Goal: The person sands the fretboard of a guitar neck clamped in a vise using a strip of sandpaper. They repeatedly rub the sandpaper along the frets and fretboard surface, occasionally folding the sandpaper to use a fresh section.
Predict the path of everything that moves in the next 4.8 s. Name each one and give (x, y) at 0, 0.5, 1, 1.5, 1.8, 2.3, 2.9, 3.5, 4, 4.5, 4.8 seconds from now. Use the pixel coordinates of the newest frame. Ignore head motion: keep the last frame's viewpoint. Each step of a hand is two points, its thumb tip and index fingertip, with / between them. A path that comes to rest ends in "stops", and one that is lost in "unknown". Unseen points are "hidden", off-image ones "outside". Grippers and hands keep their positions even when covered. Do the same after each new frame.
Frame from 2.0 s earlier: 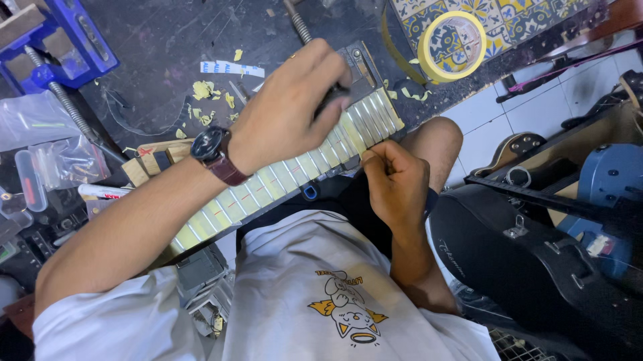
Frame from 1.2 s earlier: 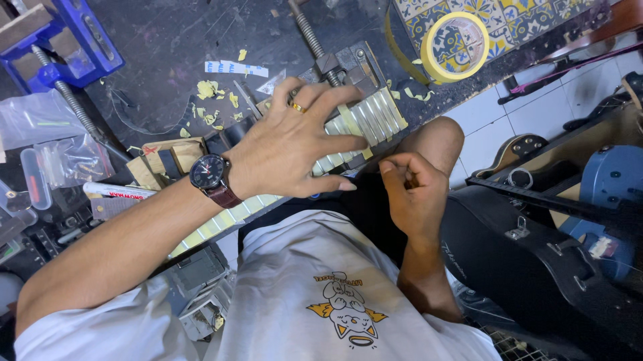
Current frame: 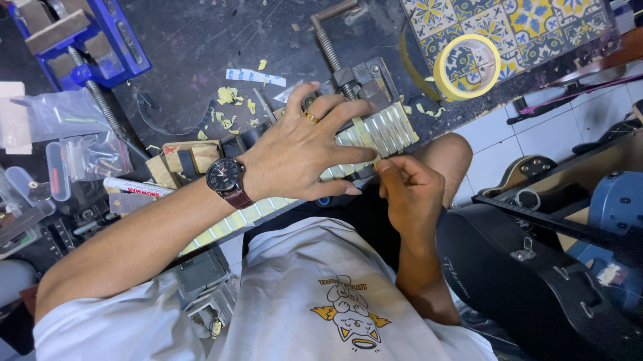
left hand: (359, 190)/(369, 160) (357, 194)/(371, 161) (336, 209)/(354, 162) (302, 205)/(287, 170) (302, 198)/(283, 163) (301, 196)/(284, 163) stops
right hand: (382, 161)/(378, 173) (390, 162)/(384, 173) (427, 162)/(406, 132) (437, 121)/(385, 87) (444, 111)/(388, 82) (450, 131)/(399, 96) (435, 110)/(390, 73) (436, 146)/(400, 105) (385, 164)/(391, 161) (389, 163)/(388, 165) (383, 165)/(386, 166)

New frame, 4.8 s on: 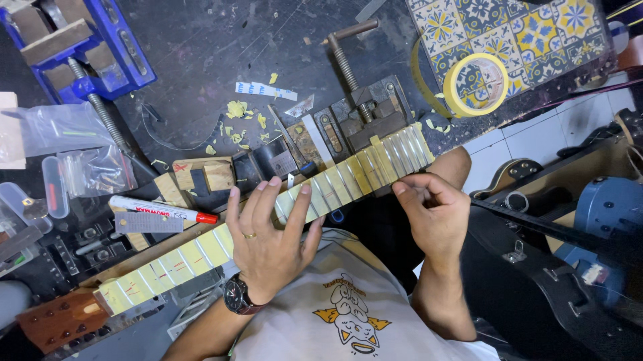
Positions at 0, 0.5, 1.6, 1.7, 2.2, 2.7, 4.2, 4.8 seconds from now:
small flat grey abrasive piece: hidden hidden hidden hidden hidden hidden (482, 182) (479, 164)
right hand: (398, 183)/(401, 184) (399, 182)/(400, 187) (467, 188)/(441, 159) (465, 195)/(435, 158) (472, 172)/(426, 123) (451, 165)/(415, 118) (473, 173)/(473, 164) (465, 147)/(463, 143)

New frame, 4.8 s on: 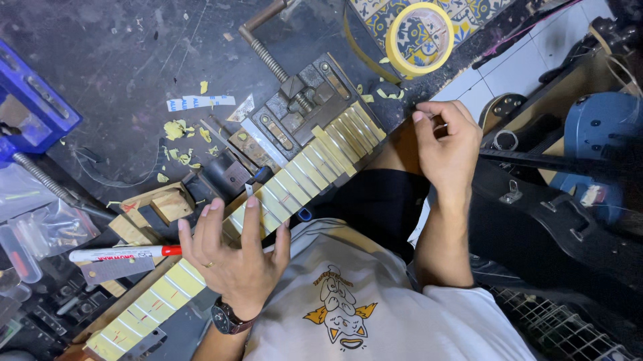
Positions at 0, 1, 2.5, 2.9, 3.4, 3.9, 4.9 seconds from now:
small flat grey abrasive piece: (438, 126) hidden (389, 200) (352, 148) (338, 147) (331, 146) (350, 171)
left hand: (284, 221)/(252, 201) outside (321, 198)/(309, 176) (327, 188)/(308, 171) (328, 184)/(307, 169) (328, 185)/(308, 167) (330, 186)/(312, 168)
right hand: (421, 112)/(418, 108) (266, 249)/(261, 255) (402, 195)/(397, 188) (366, 159)/(367, 140) (349, 155)/(345, 143) (343, 154)/(335, 148) (371, 179)/(357, 178)

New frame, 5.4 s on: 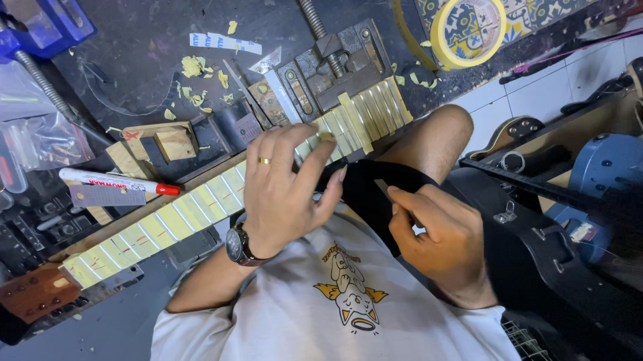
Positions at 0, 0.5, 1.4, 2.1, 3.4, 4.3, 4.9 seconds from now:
small flat grey abrasive piece: (384, 189) (412, 190) (436, 204) (515, 63) hidden hidden hidden
left hand: (342, 167)/(333, 142) (367, 155)/(366, 154) (310, 49)/(316, 53) (380, 144)/(345, 110) (350, 215)/(373, 179) (335, 261)/(342, 181) (266, 218)/(250, 196)
right hand: (401, 193)/(384, 192) (422, 194)/(417, 193) (448, 215)/(447, 206) (519, 79)/(529, 71) (347, 226)/(349, 213) (342, 233)/(338, 221) (442, 66)/(454, 60)

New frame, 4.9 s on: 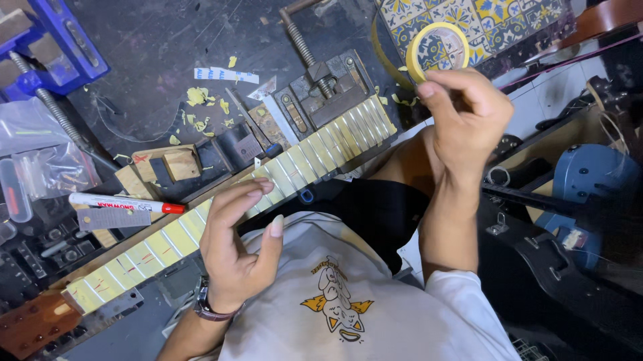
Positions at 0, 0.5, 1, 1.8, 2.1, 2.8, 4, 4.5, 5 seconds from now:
long yellow-backed sandpaper strip: (383, 56) (381, 52) (532, 167) (486, 197) (465, 190) (443, 261) (398, 177) (406, 170) (397, 143)
left hand: (274, 217)/(260, 196) (297, 221)/(289, 199) (394, 231)/(392, 204) (396, 217)/(396, 207) (392, 219)/(394, 212) (354, 219)/(361, 220) (295, 180)/(283, 160) stops
right hand: (420, 79)/(430, 73) (405, 86)/(413, 80) (411, 204)/(429, 196) (387, 220)/(399, 212) (379, 237)/(391, 210) (380, 228)/(367, 218) (333, 129)/(344, 124) (338, 138)/(346, 134) (329, 125)/(338, 123)

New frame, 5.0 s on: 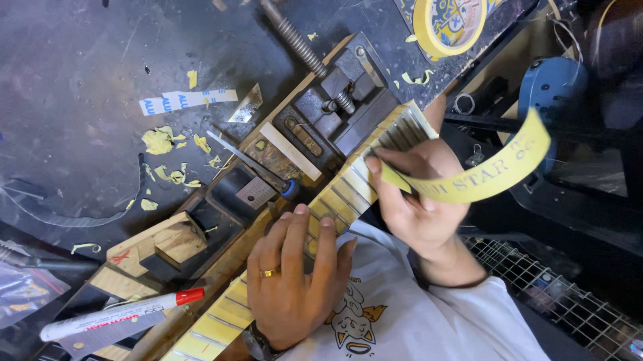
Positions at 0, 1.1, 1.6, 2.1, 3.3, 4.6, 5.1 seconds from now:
long yellow-backed sandpaper strip: (477, 183) (495, 235) (490, 211) (523, 246) (393, 158) (493, 186) (495, 236)
left hand: (354, 243)/(331, 221) (357, 241)/(333, 218) (358, 239)/(333, 218) (361, 230)/(334, 215) (361, 222)/(332, 207) stops
right hand: (370, 161)/(381, 156) (394, 181)/(402, 173) (374, 155)/(379, 146) (409, 175)/(420, 170) (375, 189)/(406, 134) (407, 178)/(426, 174) (394, 164)/(401, 166)

